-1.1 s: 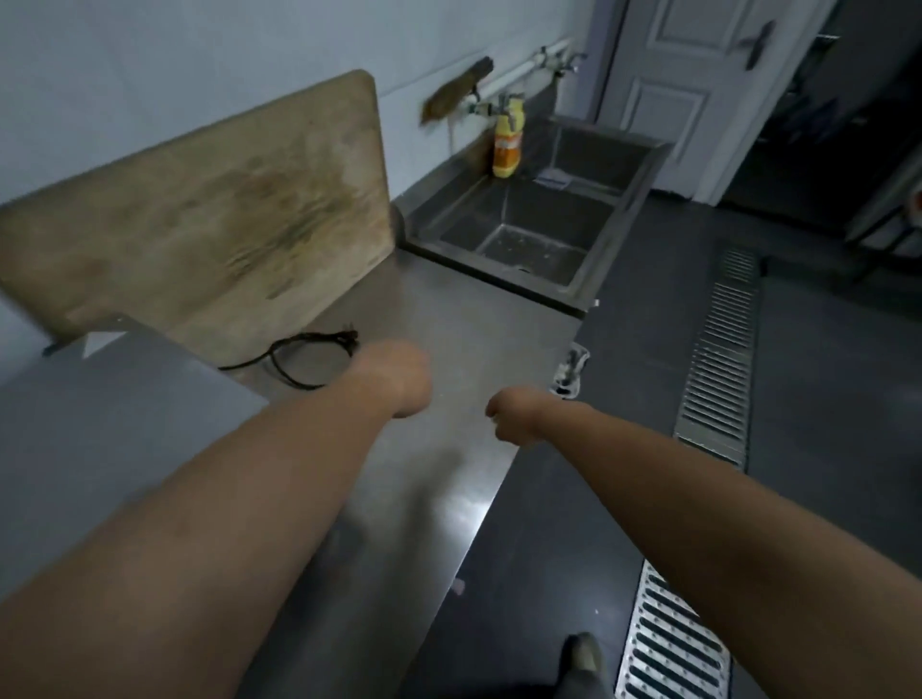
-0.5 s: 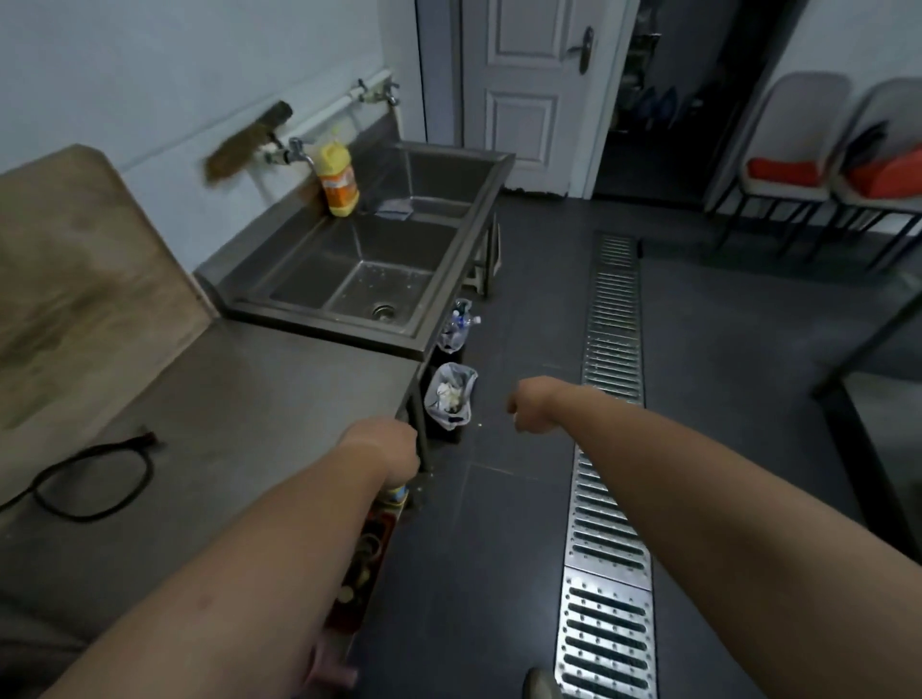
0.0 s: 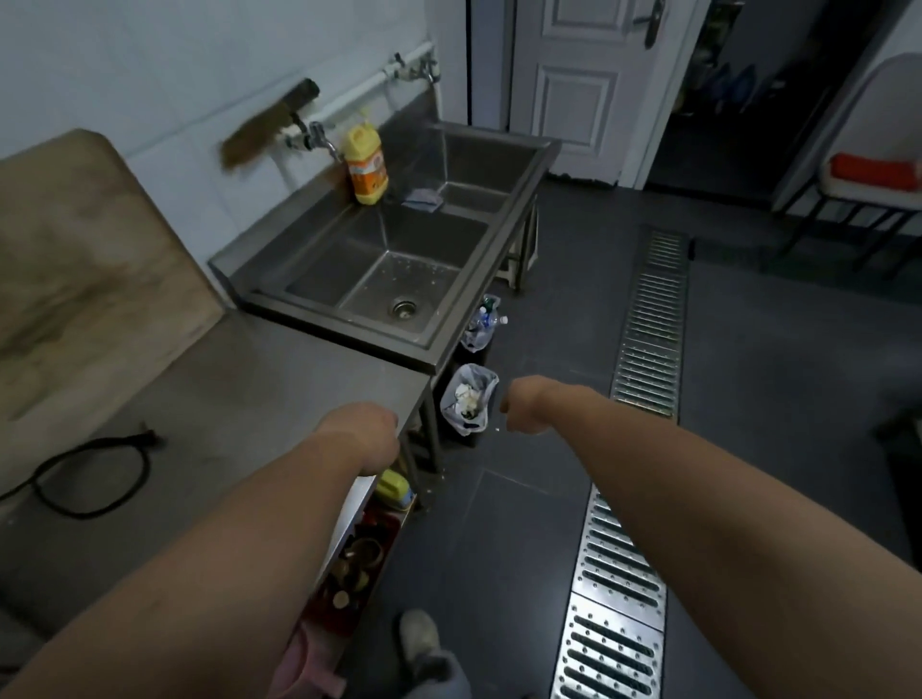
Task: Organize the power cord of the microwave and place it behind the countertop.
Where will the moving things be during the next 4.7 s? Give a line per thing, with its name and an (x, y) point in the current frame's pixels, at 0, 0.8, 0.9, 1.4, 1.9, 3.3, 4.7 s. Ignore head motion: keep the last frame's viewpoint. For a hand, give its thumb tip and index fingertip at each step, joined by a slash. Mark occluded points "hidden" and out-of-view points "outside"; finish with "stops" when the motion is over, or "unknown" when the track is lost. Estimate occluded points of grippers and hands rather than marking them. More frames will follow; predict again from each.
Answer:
left hand: (388, 435)/(387, 425) (315, 360)/(317, 353) (312, 356)/(314, 350) (313, 314)/(306, 315) (307, 305)/(299, 310) (27, 566)/(35, 572) (29, 465)/(12, 462)
right hand: (515, 417)/(514, 411) (424, 317)/(427, 315) (415, 301)/(417, 300) (402, 285)/(408, 288) (390, 272)/(394, 274) (128, 432)/(151, 428) (91, 447)/(106, 439)

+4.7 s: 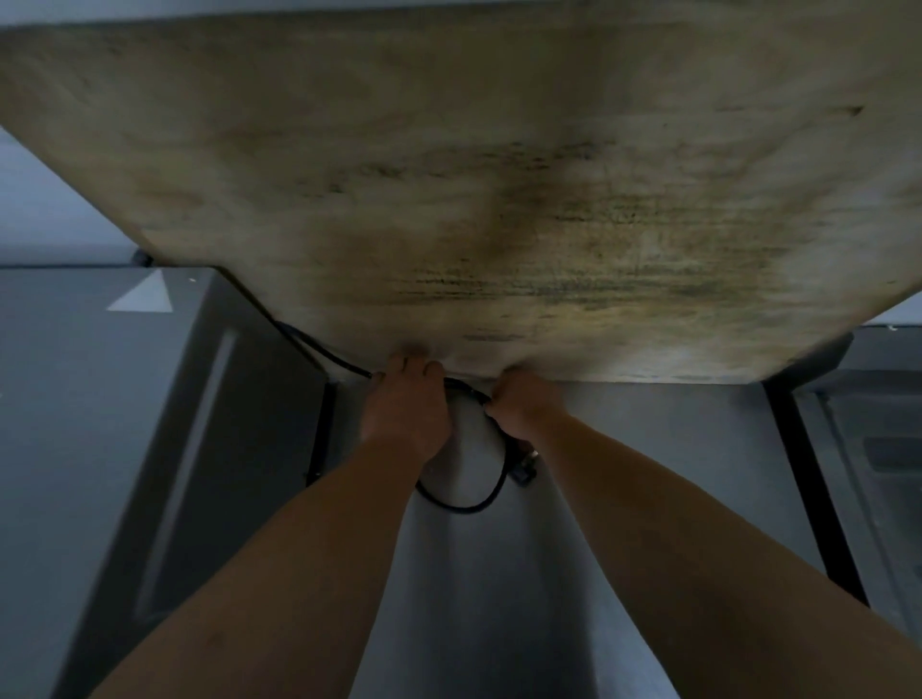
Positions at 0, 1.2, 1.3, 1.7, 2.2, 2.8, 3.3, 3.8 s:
black power cord with plug: (458, 425) (500, 419) (485, 422) (436, 457) (399, 518) (401, 527) (420, 487) (475, 436)
left hand: (434, 393)/(430, 363) (469, 329)/(472, 312) (449, 312)/(454, 286) (390, 350)/(402, 321) (304, 501)/(302, 488) (309, 557)/(292, 558) (336, 508)/(309, 503) (377, 453)/(374, 442)
right hand: (484, 404)/(500, 411) (558, 436)/(557, 425) (584, 447)/(575, 450) (612, 441)/(605, 441) (571, 439)/(556, 435) (464, 532)/(461, 517) (499, 556)/(500, 535) (551, 449)/(551, 435)

